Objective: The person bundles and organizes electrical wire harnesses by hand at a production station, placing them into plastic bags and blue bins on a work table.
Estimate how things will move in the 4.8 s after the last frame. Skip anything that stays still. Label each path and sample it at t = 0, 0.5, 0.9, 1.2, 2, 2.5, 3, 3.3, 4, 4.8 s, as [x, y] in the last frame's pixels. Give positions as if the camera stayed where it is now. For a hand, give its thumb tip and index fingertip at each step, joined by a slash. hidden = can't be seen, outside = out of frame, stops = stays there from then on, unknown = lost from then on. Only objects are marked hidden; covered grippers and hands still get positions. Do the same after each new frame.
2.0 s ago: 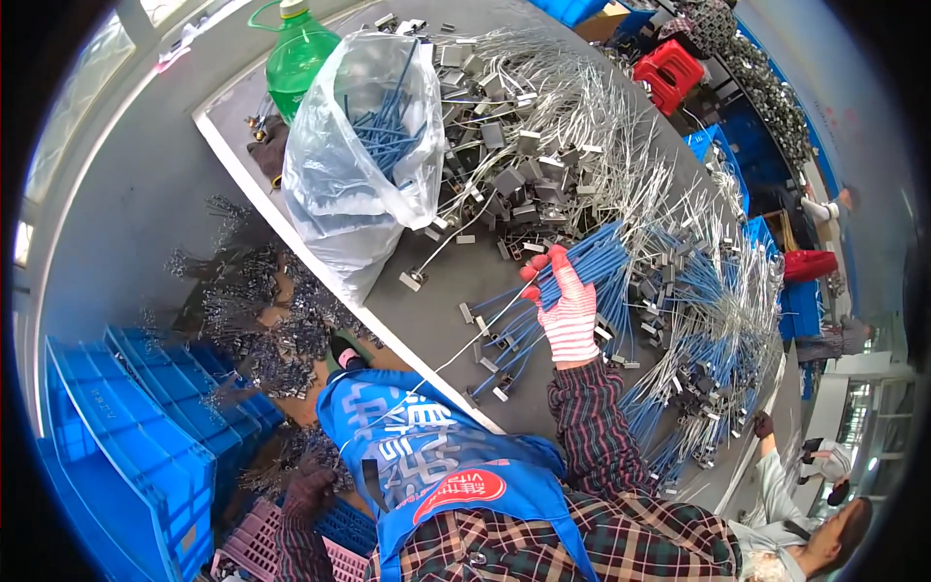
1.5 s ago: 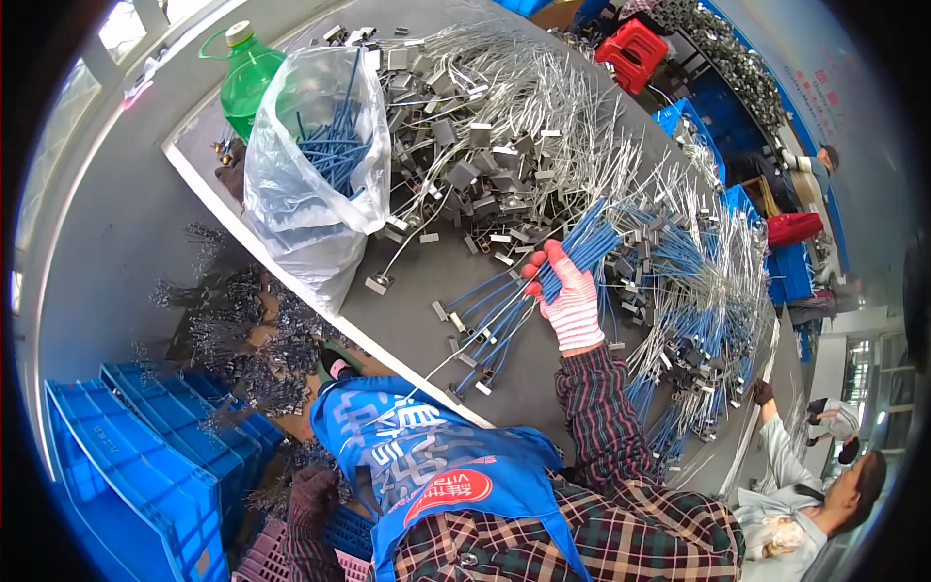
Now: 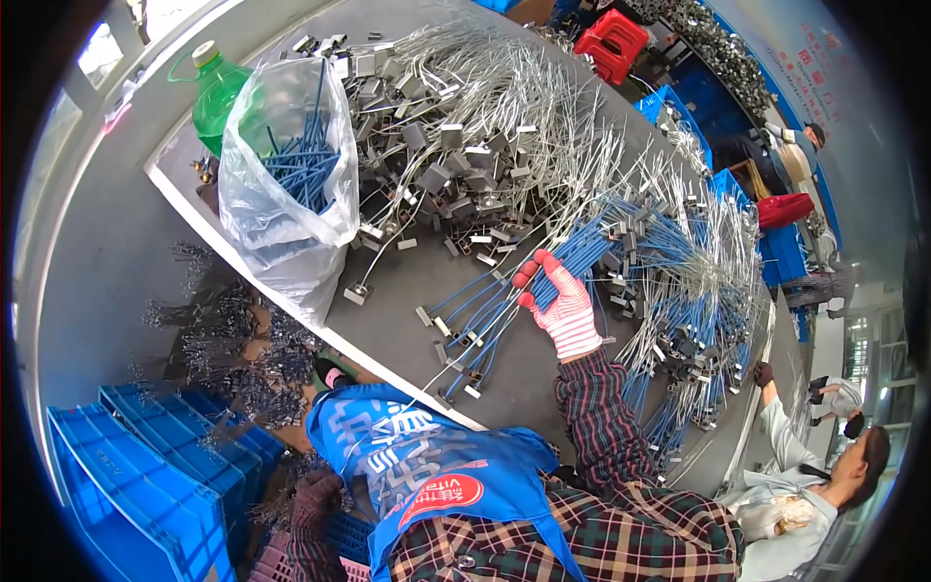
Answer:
bundle of blue sleeves: [570, 263] [567, 265] [540, 291] [551, 281] [518, 326] [528, 306] [504, 273] [440, 312] [521, 254] [525, 276]
silver wire with carbon block: [454, 364] [455, 369] [441, 378] [442, 375] [488, 342] hidden hidden hidden hidden hidden
silver wire with carbon block: [400, 230] [400, 230] [400, 230] [400, 230] [400, 230] [400, 230] [413, 236] [412, 285] [408, 358] [429, 360]
left hand: [335, 480]/[337, 490] [339, 484]/[339, 492] [346, 479]/[350, 488] [355, 453]/[358, 462] [428, 388]/[439, 373] [447, 357]/[435, 329] [390, 299]/[395, 302] [381, 380]/[387, 399] [334, 483]/[337, 494] [331, 485]/[334, 495]
right hand: [554, 261]/[538, 257] [550, 264]/[535, 260] [524, 289]/[506, 284] [533, 281]/[522, 278] [487, 333]/[479, 334] [498, 321]/[499, 328] [479, 292]/[469, 280] [411, 330]/[400, 326] [496, 248]/[490, 240] [494, 279]/[482, 277]

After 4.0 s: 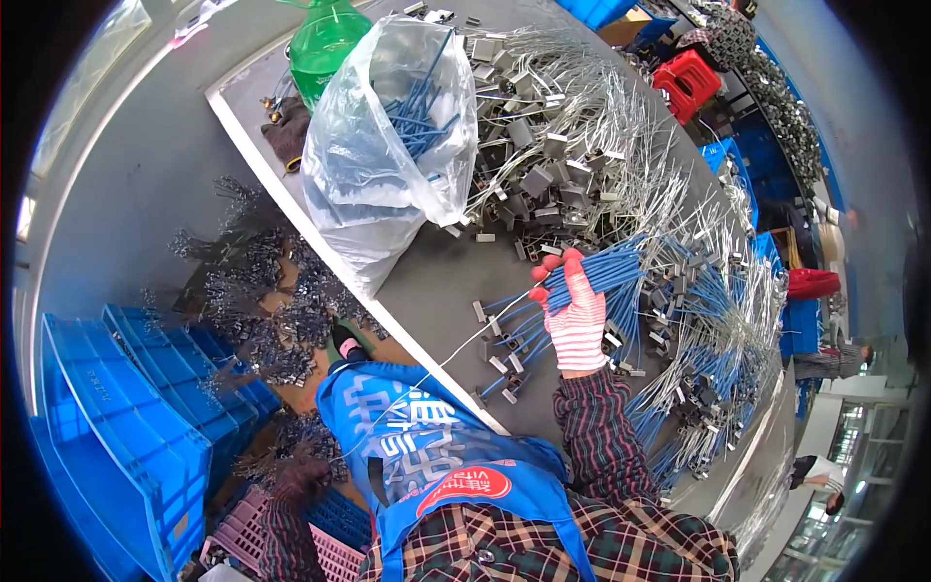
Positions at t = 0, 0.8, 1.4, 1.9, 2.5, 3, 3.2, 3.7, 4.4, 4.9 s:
bundle of blue sleeves: [594, 275] [592, 297] [530, 338] [591, 357] [571, 357] [550, 374] [545, 373] [531, 348] [584, 378] [552, 387]
silver wire with carbon block: [458, 349] [479, 356] [541, 333] [526, 305] [519, 315] [522, 320] [522, 322] [524, 319] hidden hidden
left hand: [338, 456]/[338, 468] [337, 458]/[337, 468] [444, 372]/[445, 352] [455, 363]/[457, 374] [462, 383]/[471, 393] [459, 381]/[471, 393] [459, 380]/[473, 392] [459, 393]/[469, 395] [505, 370]/[495, 341] [480, 254]/[456, 218]
right hand: [573, 264]/[566, 254] [563, 293]/[550, 287] [508, 335]/[497, 334] [569, 364]/[558, 366] [554, 366]/[547, 353] [566, 380]/[545, 363] [563, 376]/[543, 360] [550, 354]/[538, 340] [560, 396]/[545, 390] [529, 399]/[521, 399]

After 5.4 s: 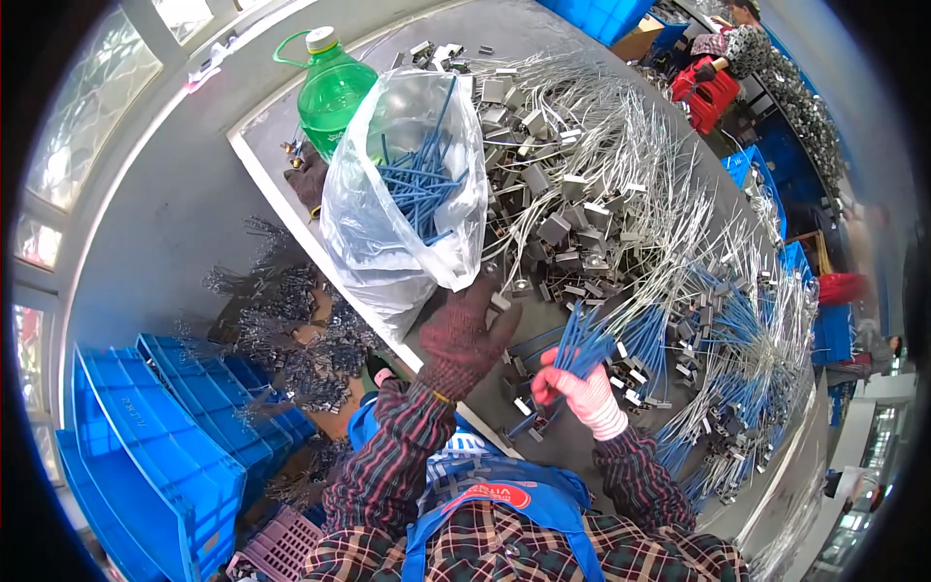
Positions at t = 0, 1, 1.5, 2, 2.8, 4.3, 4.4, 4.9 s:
bundle of blue sleeves: [580, 349] [546, 315] [563, 324] [560, 370] [572, 328] [614, 321] [608, 335] [579, 375]
silver wire with carbon block: [521, 244] [444, 395] [452, 401] [500, 392] hidden hidden hidden hidden
silver wire with carbon block: hidden hidden hidden [520, 260] [507, 283] [486, 396] [502, 399] hidden
left hand: [507, 311]/[492, 286] [447, 527]/[445, 526] [313, 503]/[314, 507] [415, 441]/[415, 427] [483, 349]/[488, 351] [357, 469]/[359, 477] [375, 458]/[377, 464] [553, 348]/[529, 308]
right hand: [551, 374]/[542, 362] [511, 322]/[500, 315] [534, 324]/[524, 316] [524, 383]/[521, 373] [535, 346]/[528, 341] [585, 325]/[575, 317] [573, 345]/[563, 337] [559, 395]/[555, 400]

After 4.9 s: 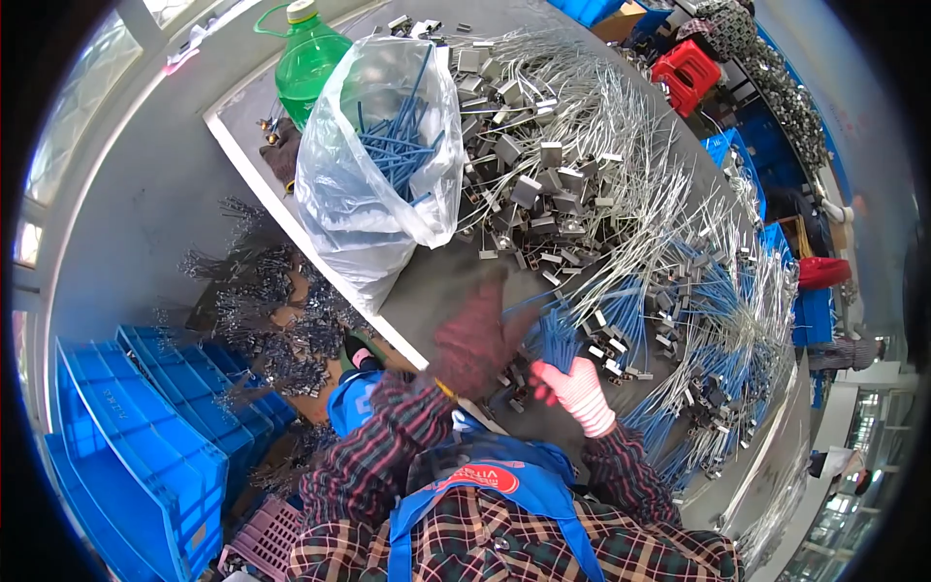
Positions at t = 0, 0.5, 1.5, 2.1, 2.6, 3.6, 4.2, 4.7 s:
bundle of blue sleeves: [557, 343] [569, 294] [594, 276] [535, 339] [557, 314] [550, 210] [547, 207] [555, 187]
silver wire with carbon block: hidden [487, 239] [464, 359] [491, 357] hidden hidden hidden hidden
silver wire with carbon block: hidden hidden hidden hidden hidden [481, 260] [470, 263] [492, 208]
left hand: [530, 314]/[504, 274] [474, 299]/[474, 296] [329, 479]/[325, 482] [445, 373]/[440, 358] [479, 254]/[486, 251] [456, 314]/[462, 346] [419, 330]/[417, 328] [455, 283]/[453, 267]
right hand: [538, 364]/[534, 369] [528, 306]/[517, 298] [571, 267]/[563, 259] [497, 356]/[492, 351] [526, 331]/[517, 329] [522, 211]/[505, 209] [522, 209]/[507, 208] [530, 182]/[516, 178]

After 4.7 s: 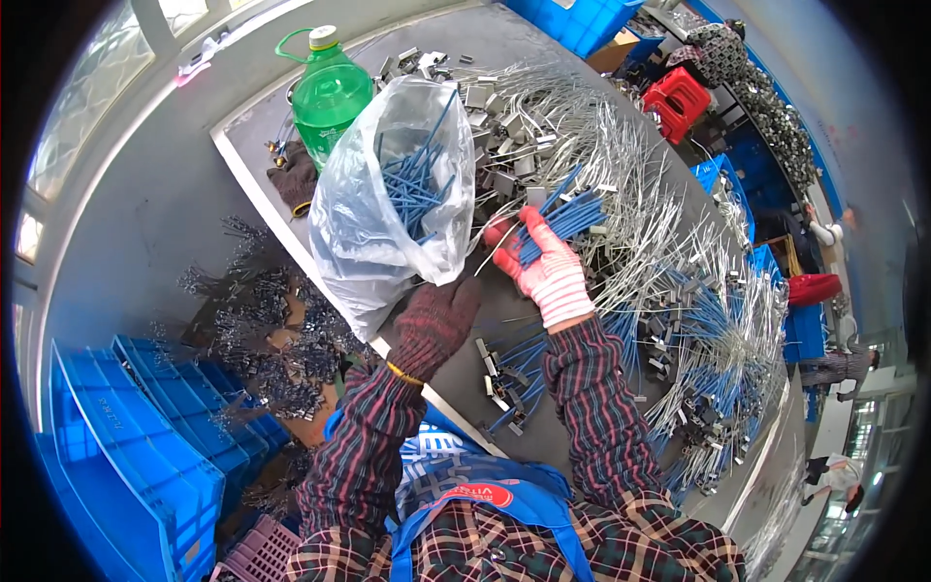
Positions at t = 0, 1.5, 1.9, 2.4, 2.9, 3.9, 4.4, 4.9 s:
bundle of blue sleeves: [560, 223] [564, 202] [561, 199] [540, 311] [591, 281] [607, 292] [567, 337] [556, 359]
silver wire with carbon block: [502, 242] [497, 258] [446, 342] [456, 364] [461, 372] [473, 371] [496, 390] [531, 369]
left hand: [465, 311]/[463, 296] [456, 320]/[452, 359] [363, 486]/[369, 504] [384, 475]/[391, 486] [357, 494]/[360, 502] [352, 483]/[357, 494] [421, 457]/[427, 454] [452, 448]/[460, 439]
right hand: [538, 218]/[524, 213] [532, 192]/[527, 193] [527, 204]/[522, 204] [509, 321]/[490, 314] [565, 271]/[556, 265] [583, 288]/[570, 282] [537, 346]/[527, 346] [519, 373]/[512, 375]

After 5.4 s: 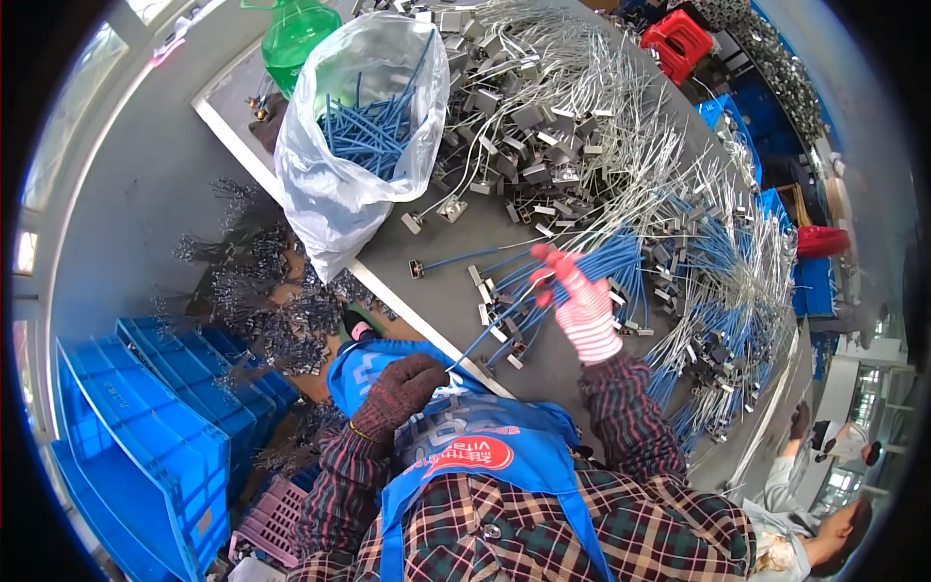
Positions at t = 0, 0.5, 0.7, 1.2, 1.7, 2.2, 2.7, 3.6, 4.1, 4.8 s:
bundle of blue sleeves: [596, 266] [669, 211] [680, 190] [610, 210] [499, 208] [538, 161] [595, 178] [579, 259] [600, 253] [657, 206]
silver wire with carbon block: [541, 281] [552, 275] [552, 263] hidden hidden hidden hidden hidden hidden hidden
silver wire with carbon block: hidden hidden hidden hidden [462, 190] [451, 253] [468, 277] [490, 298] [531, 277] [506, 297]
left hand: [439, 376]/[445, 383] [443, 357]/[443, 353] [441, 355]/[446, 348] [466, 228]/[443, 194] [436, 273]/[434, 278] [356, 413]/[355, 424] [338, 420]/[338, 432] [405, 372]/[403, 384] [431, 359]/[425, 370] [386, 385]/[389, 389]
right hand: [560, 268]/[547, 261] [641, 199]/[632, 197] [659, 183]/[652, 183] [585, 218]/[572, 211] [472, 216]/[456, 221] [507, 161]/[497, 159] [572, 165]/[561, 162] [542, 262]/[534, 262] [569, 246]/[558, 238] [635, 199]/[630, 198]

